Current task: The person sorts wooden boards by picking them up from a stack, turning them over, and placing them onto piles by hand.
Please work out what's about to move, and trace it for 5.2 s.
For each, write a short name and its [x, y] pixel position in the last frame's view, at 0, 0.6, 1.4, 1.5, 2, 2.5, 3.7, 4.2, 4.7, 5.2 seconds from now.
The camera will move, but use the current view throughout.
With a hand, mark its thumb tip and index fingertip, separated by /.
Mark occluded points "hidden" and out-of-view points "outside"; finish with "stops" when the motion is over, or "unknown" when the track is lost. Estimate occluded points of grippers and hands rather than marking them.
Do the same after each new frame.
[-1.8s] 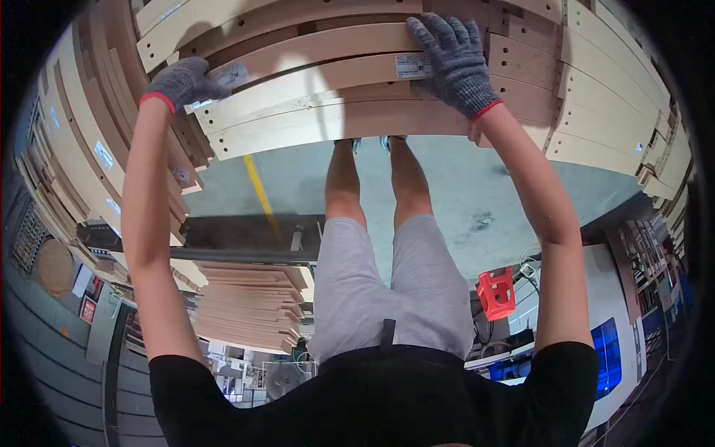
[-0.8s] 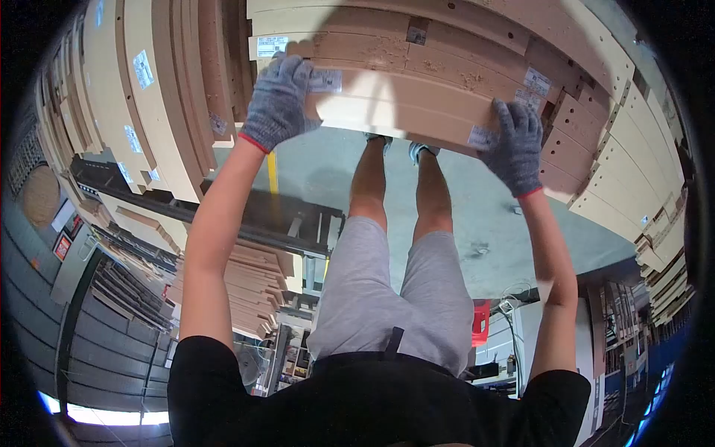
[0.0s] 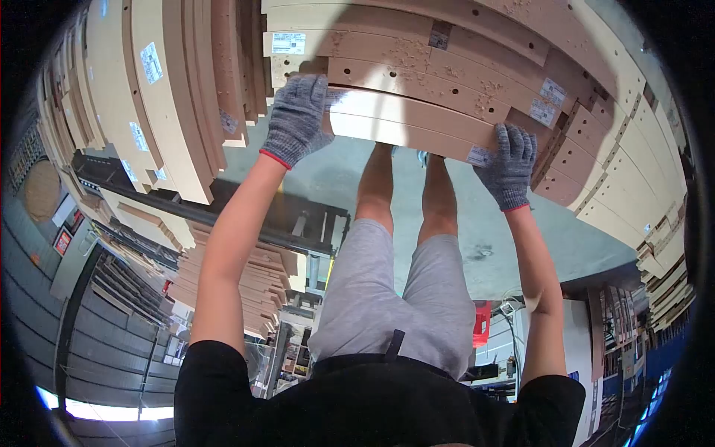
long wooden strip with end label: [408, 113] [399, 111] [158, 38] [153, 34] [151, 81] [137, 45] stops
bundle of wooden strips: [402, 136] [394, 135] [400, 136] [401, 135] [396, 136] [417, 130] [426, 128] hidden hidden hidden
wooden strip with off-center label: hidden hidden hidden hidden hidden hidden [438, 98] [416, 123] [416, 128] [424, 129]
short dusty wooden strip: [350, 45] [350, 45] [350, 45] [350, 45] [350, 45] [350, 45] [350, 45] [350, 45] [359, 52] [360, 81]
left hand: [329, 124]/[323, 78] [318, 112]/[303, 87] [184, 137]/[152, 157] [174, 130]/[151, 151] [173, 143]/[147, 154] [368, 121]/[346, 88] [345, 83]/[345, 65] [357, 100]/[345, 74] [312, 61]/[316, 30] [308, 89]/[318, 61]
right hand: [479, 154]/[499, 126] [473, 160]/[498, 137] [477, 158]/[512, 143] [477, 157]/[512, 141] [464, 161]/[503, 140] [465, 158]/[504, 132] [519, 124]/[522, 118] [470, 142]/[489, 114] [454, 149]/[461, 121] [461, 149]/[470, 115]

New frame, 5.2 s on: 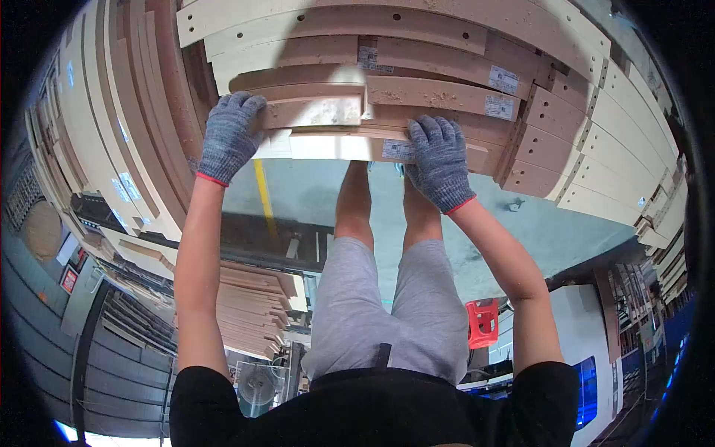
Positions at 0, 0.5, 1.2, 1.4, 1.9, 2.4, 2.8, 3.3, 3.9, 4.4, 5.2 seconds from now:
short dusty wooden strip: [302, 112] [339, 144] [376, 155] [376, 155] hidden hidden hidden hidden hidden hidden hidden
short dusty wooden strip with label: [442, 94] [442, 94] [427, 95] [398, 133] [381, 152] [383, 153] [383, 153] [383, 153] [383, 153] [383, 153] hidden
short wooden strip with center label: [304, 51] [304, 51] [304, 51] [304, 51] [304, 51] [304, 52] [294, 55] [292, 75] [318, 75] [420, 77] [377, 163]
short wooden strip with end label: [447, 60] [447, 60] [447, 60] [447, 60] [447, 60] [444, 63] [439, 68] [438, 80] [471, 90] [422, 93] hidden
left hand: [255, 128]/[259, 102] [282, 157]/[292, 127] [377, 111]/[378, 73] [343, 137]/[346, 107] [316, 157]/[319, 122] [281, 80]/[271, 45] [247, 80]/[227, 53] [240, 117]/[237, 100] [230, 86]/[243, 90] [374, 81]/[341, 70] [326, 170]/[337, 131]
right hand: [411, 159]/[412, 124] [429, 146]/[463, 103] [472, 118]/[474, 87] [447, 152]/[453, 119] [426, 152]/[435, 115] [481, 88]/[495, 57] [481, 97]/[489, 67] [481, 100]/[486, 69] [408, 84]/[416, 36] [477, 99]/[482, 68] [429, 171]/[429, 140]

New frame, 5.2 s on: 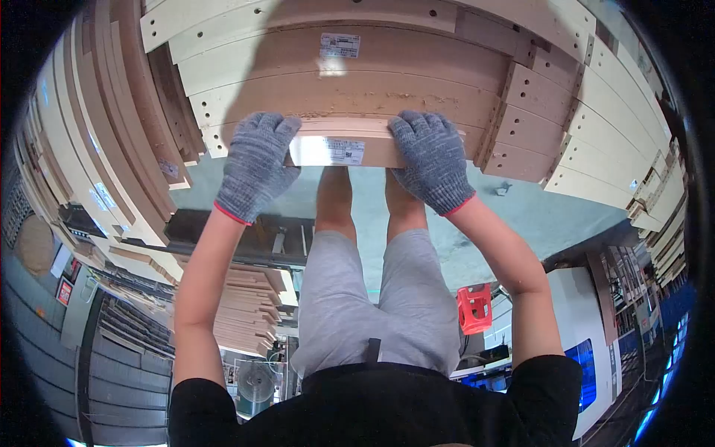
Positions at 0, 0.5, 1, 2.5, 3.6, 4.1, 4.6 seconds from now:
bundle of wooden strips: [346, 141] [327, 136] [317, 155] outside [171, 410] [144, 391] [121, 362]
short wooden strip with center label: [344, 152] [336, 152] [329, 164] outside [170, 411] [147, 393] [121, 364]
left hand: [290, 164]/[298, 122] [317, 172]/[329, 154] [298, 168]/[336, 136] outside [177, 412]/[164, 402] [151, 393]/[143, 384] [125, 363]/[122, 356]
right hand: [398, 158]/[397, 125] [347, 166]/[355, 120] [326, 177]/[342, 140] outside [177, 428]/[173, 414] [147, 407]/[140, 391] [119, 374]/[113, 363]

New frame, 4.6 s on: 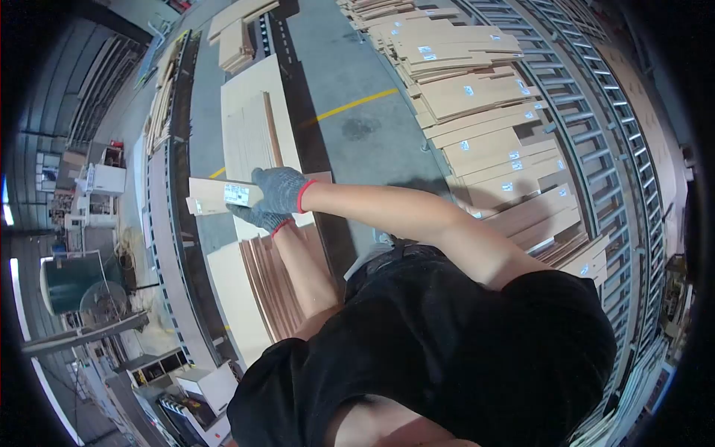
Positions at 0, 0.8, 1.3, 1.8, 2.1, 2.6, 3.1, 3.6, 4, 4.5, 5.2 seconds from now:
bundle of wooden strips: [255, 201] [224, 115] [235, 68] [256, 11] [257, 2] hidden hidden hidden hidden hidden hidden
short wooden strip with center label: [240, 194] [444, 73] [453, 76] [441, 72] [425, 54] [402, 11] [389, 35] [402, 39] [400, 37] [401, 32] [399, 28]
left hand: [231, 198]/[233, 183] [195, 118]/[197, 118] [208, 63]/[212, 63] [238, 6]/[246, 4] outside unknown
right hand: [251, 211]/[265, 186] [441, 80]/[437, 79] [448, 76]/[448, 77] [434, 70]/[435, 73] [416, 53]/[420, 58] [395, 12]/[398, 15] [383, 34]/[383, 39] [390, 39]/[393, 44] [392, 34]/[400, 41] [394, 28]/[399, 33] [373, 16]/[374, 22]

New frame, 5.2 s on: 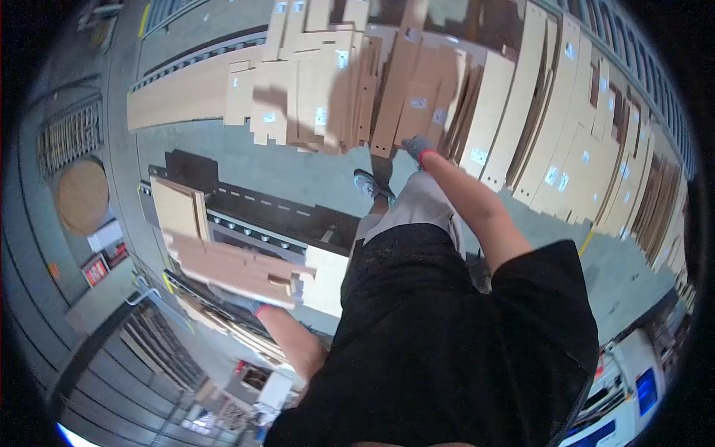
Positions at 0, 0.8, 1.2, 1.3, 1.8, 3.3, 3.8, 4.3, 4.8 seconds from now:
bundle of wooden strips: hidden [224, 209] [192, 213] [189, 208] [205, 220] [232, 272] [228, 221] stops
short wooden strip with end label: hidden [237, 209] [213, 229] [214, 227] [218, 207] [494, 104] hidden hidden hidden
right hand: [401, 143]/[407, 144] [220, 224]/[220, 202] [201, 240]/[204, 216] [200, 237]/[204, 215] [203, 206]/[206, 199] [477, 135]/[494, 133] [284, 184]/[282, 159] [210, 233]/[203, 208] [209, 235]/[208, 222]

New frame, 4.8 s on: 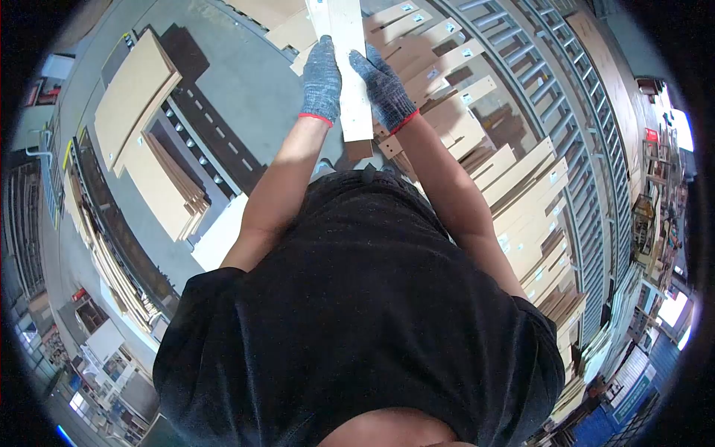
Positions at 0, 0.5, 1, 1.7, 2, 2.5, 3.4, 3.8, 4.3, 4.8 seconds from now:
bundle of wooden strips: [347, 73] [367, 80] [463, 164] [483, 387] [475, 391] [555, 297] [545, 304] [535, 324] stops
short dusty wooden strip with label: [351, 67] [386, 93] [470, 201] [439, 403] [392, 386] [454, 351] [524, 297] [530, 300] stops
left hand: [324, 43]/[339, 47] [369, 60]/[375, 72] [473, 170]/[470, 167] [475, 391]/[487, 380] [477, 400]/[480, 387] [565, 297]/[559, 300] [556, 304]/[546, 294] [543, 325]/[535, 318] stops
right hand: [352, 55]/[343, 50] [394, 78]/[382, 75] [487, 201]/[477, 183] [443, 404]/[436, 403] [397, 388]/[389, 386] [421, 366]/[417, 363] [516, 298]/[514, 296] [523, 295]/[525, 297] [522, 293]/[524, 294] [517, 296]/[520, 296]

